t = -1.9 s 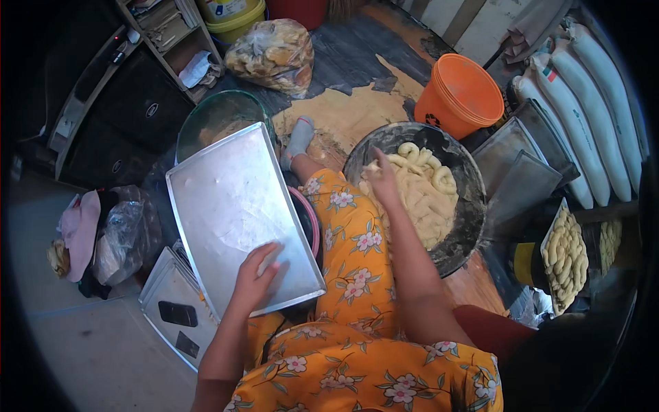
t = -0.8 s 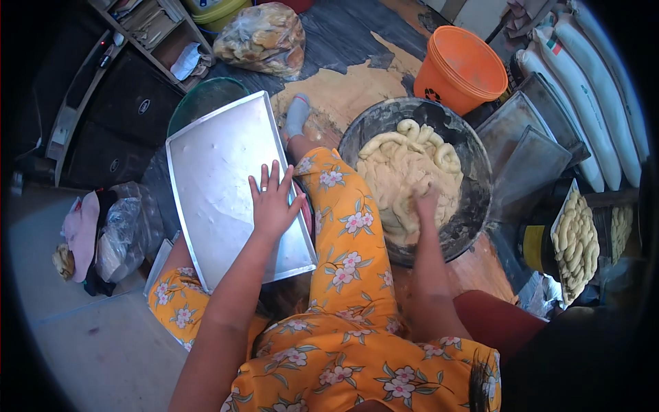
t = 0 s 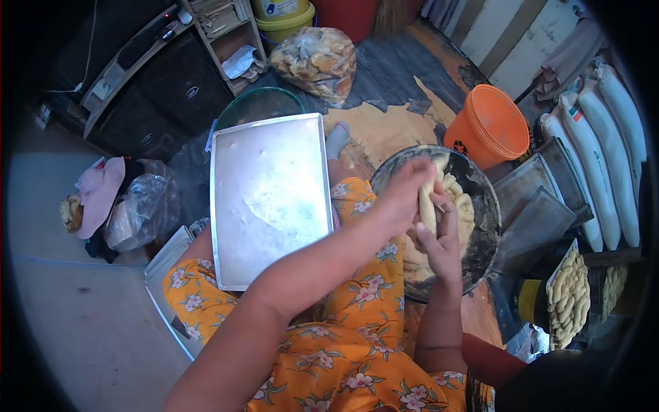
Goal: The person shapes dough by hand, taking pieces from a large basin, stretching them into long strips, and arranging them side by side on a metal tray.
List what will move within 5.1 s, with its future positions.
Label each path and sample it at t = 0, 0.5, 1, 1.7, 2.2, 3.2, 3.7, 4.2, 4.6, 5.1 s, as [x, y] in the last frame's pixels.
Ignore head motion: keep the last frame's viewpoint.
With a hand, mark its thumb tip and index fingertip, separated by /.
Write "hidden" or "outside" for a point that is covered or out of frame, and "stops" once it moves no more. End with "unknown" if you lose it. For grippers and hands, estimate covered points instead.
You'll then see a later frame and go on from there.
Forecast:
long straight dough strip: [427, 204] [314, 180] [315, 195] [317, 179] stops
thick dough strip: hidden hidden hidden [453, 184] [457, 178] [395, 211] [412, 199] [418, 222] [436, 223] [436, 227]
left hand: [427, 164]/[433, 166] [316, 94]/[316, 87] [316, 131]/[318, 120] [425, 216]/[425, 193] [416, 214]/[413, 202] [400, 211]/[396, 201] [401, 213]/[398, 202] [408, 214]/[404, 203] [401, 213]/[398, 202] [402, 214]/[399, 203]
right hand: [419, 222]/[431, 196] [315, 260]/[323, 226] [320, 270]/[314, 246] [419, 223]/[434, 210] [457, 190]/[456, 182] [380, 247]/[384, 230] [408, 217]/[416, 205] [415, 232]/[426, 223] [444, 225]/[455, 226] [434, 235]/[451, 234]

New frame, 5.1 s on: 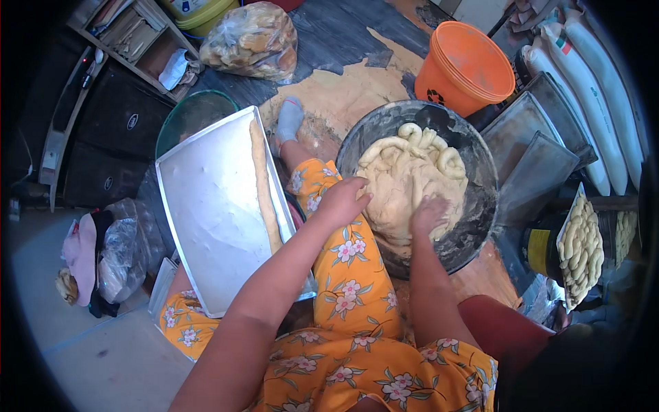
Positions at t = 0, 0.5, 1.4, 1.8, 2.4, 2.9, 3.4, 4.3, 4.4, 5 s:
thick dough strip: [414, 200] [394, 199] [266, 112] [243, 212] [253, 224] [257, 225] [260, 224] [247, 220] stops
long bent dough strip: hidden hidden hidden hidden hidden hidden [418, 206] [437, 217] [433, 216] [425, 225]
left hand: [369, 196]/[365, 183] [366, 195]/[362, 185] [189, 32]/[236, 31] [223, 138]/[225, 142] [268, 248]/[250, 227] [270, 248]/[252, 226] [288, 212]/[268, 186] [397, 225]/[392, 210] stops
right hand: [417, 200]/[435, 194] [399, 209]/[411, 198] [291, 206]/[307, 176] [276, 299]/[262, 270] [288, 268]/[286, 243] [292, 272]/[285, 243] [407, 197]/[424, 196] [436, 215]/[443, 209] [441, 207]/[453, 202] [447, 199]/[459, 191]

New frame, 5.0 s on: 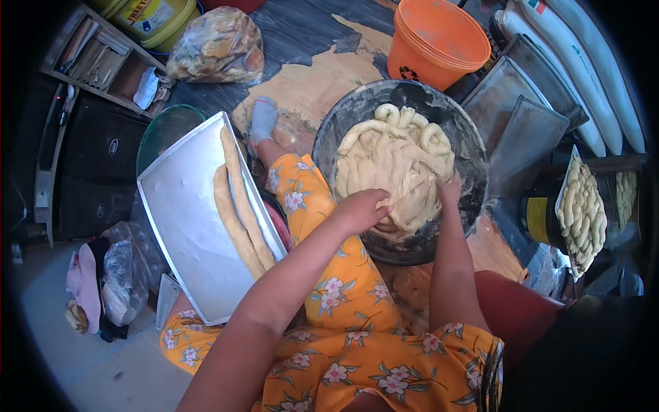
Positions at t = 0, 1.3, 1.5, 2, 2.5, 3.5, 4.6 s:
long bent dough strip: [422, 208] [416, 182] [426, 174] [398, 181] [354, 192] [366, 181] [361, 179]
left hand: [389, 209]/[386, 195] [392, 203]/[389, 193] [391, 201]/[389, 191] [400, 206]/[393, 161] [347, 154]/[351, 158] [354, 153]/[352, 146] [345, 156]/[350, 152]
right hand: [442, 179]/[454, 169] [418, 168]/[422, 165] [437, 172]/[439, 172] [421, 165]/[418, 161] [364, 223]/[365, 207] [370, 169]/[383, 154] [345, 192]/[349, 178]

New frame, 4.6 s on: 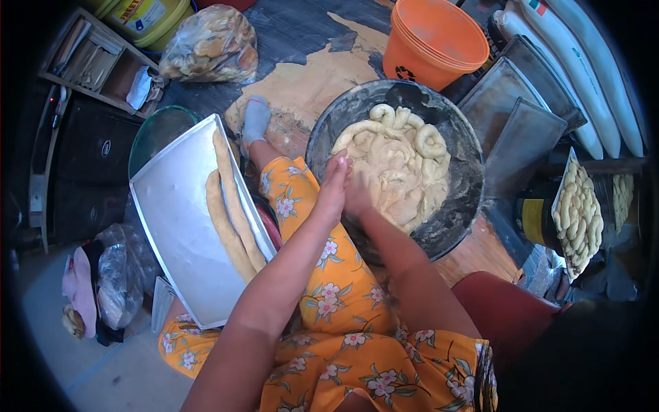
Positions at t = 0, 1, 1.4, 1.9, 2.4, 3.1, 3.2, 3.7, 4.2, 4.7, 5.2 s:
long bent dough strip: [355, 180] [362, 177] [363, 182] [365, 176] [353, 179] [342, 83] [312, 84] [190, 150] [200, 150] [196, 161] [196, 161]
tapered dough strip: hidden hidden hidden hidden hidden hidden hidden hidden hidden [414, 188] [431, 212]
left hand: [338, 158]/[344, 153] [342, 159]/[342, 151] [348, 158]/[348, 149] [344, 161]/[345, 152] [346, 162]/[346, 152] [342, 191]/[346, 184] [267, 160]/[276, 160] [197, 186]/[194, 172] [214, 166]/[200, 153] [208, 208]/[194, 186] [367, 200]/[357, 167]
right hand: [339, 193]/[343, 179] [356, 225]/[358, 202] [363, 209]/[377, 192] [377, 175]/[387, 155] [354, 198]/[352, 190] [370, 173]/[351, 9] [312, 146]/[298, 26] [209, 155]/[212, 131] [218, 156]/[223, 134] [398, 169]/[416, 156] [445, 197]/[439, 192]

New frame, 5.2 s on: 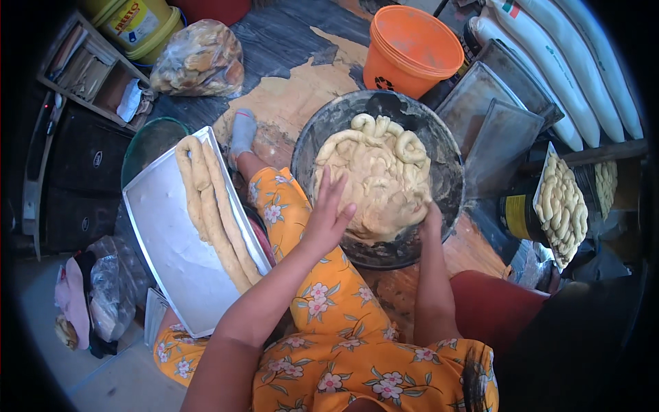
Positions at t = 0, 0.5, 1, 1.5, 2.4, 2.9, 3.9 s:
tapered dough strip: [414, 214] [414, 173] [339, 202] [337, 200] [352, 179] [343, 204] [341, 207]
left hand: [349, 201]/[338, 171] [349, 204]/[341, 178] [337, 180]/[342, 187] [318, 176]/[328, 178] [327, 177]/[337, 173] [328, 175]/[338, 171] [329, 186]/[332, 177]
right hand: [426, 199]/[421, 195] [417, 151]/[402, 141] [346, 227]/[354, 205] [379, 226]/[375, 217] [361, 187]/[371, 173] [356, 207]/[353, 190] [354, 234]/[357, 211]

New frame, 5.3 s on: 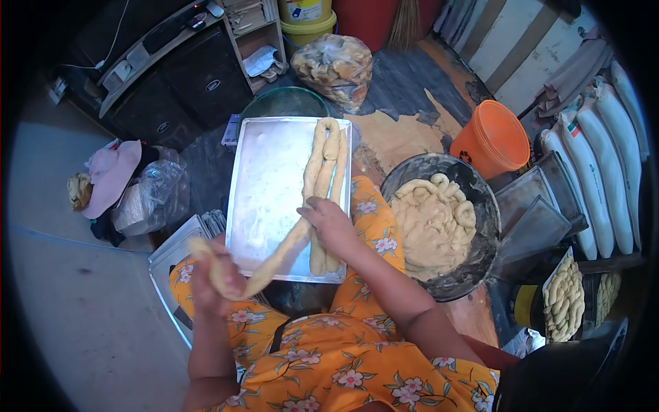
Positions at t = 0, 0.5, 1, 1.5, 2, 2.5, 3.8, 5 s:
tapered dough strip: [257, 280] [287, 269] [295, 248] [303, 244] stops
soft dough piece: hidden hidden hidden [402, 218] [400, 234] [395, 223] [418, 240] [422, 218]
left hand: [203, 252]/[224, 247] [285, 226]/[273, 212] [292, 259]/[280, 236] [304, 227]/[292, 203] [299, 232]/[293, 206] [303, 235]/[294, 208] stops
right hand: [313, 226]/[304, 212] [306, 265]/[295, 247] [386, 218]/[386, 204] [388, 239]/[395, 221] [402, 243]/[405, 233] [392, 225]/[395, 213] [430, 236]/[436, 226] [450, 240]/[449, 233]

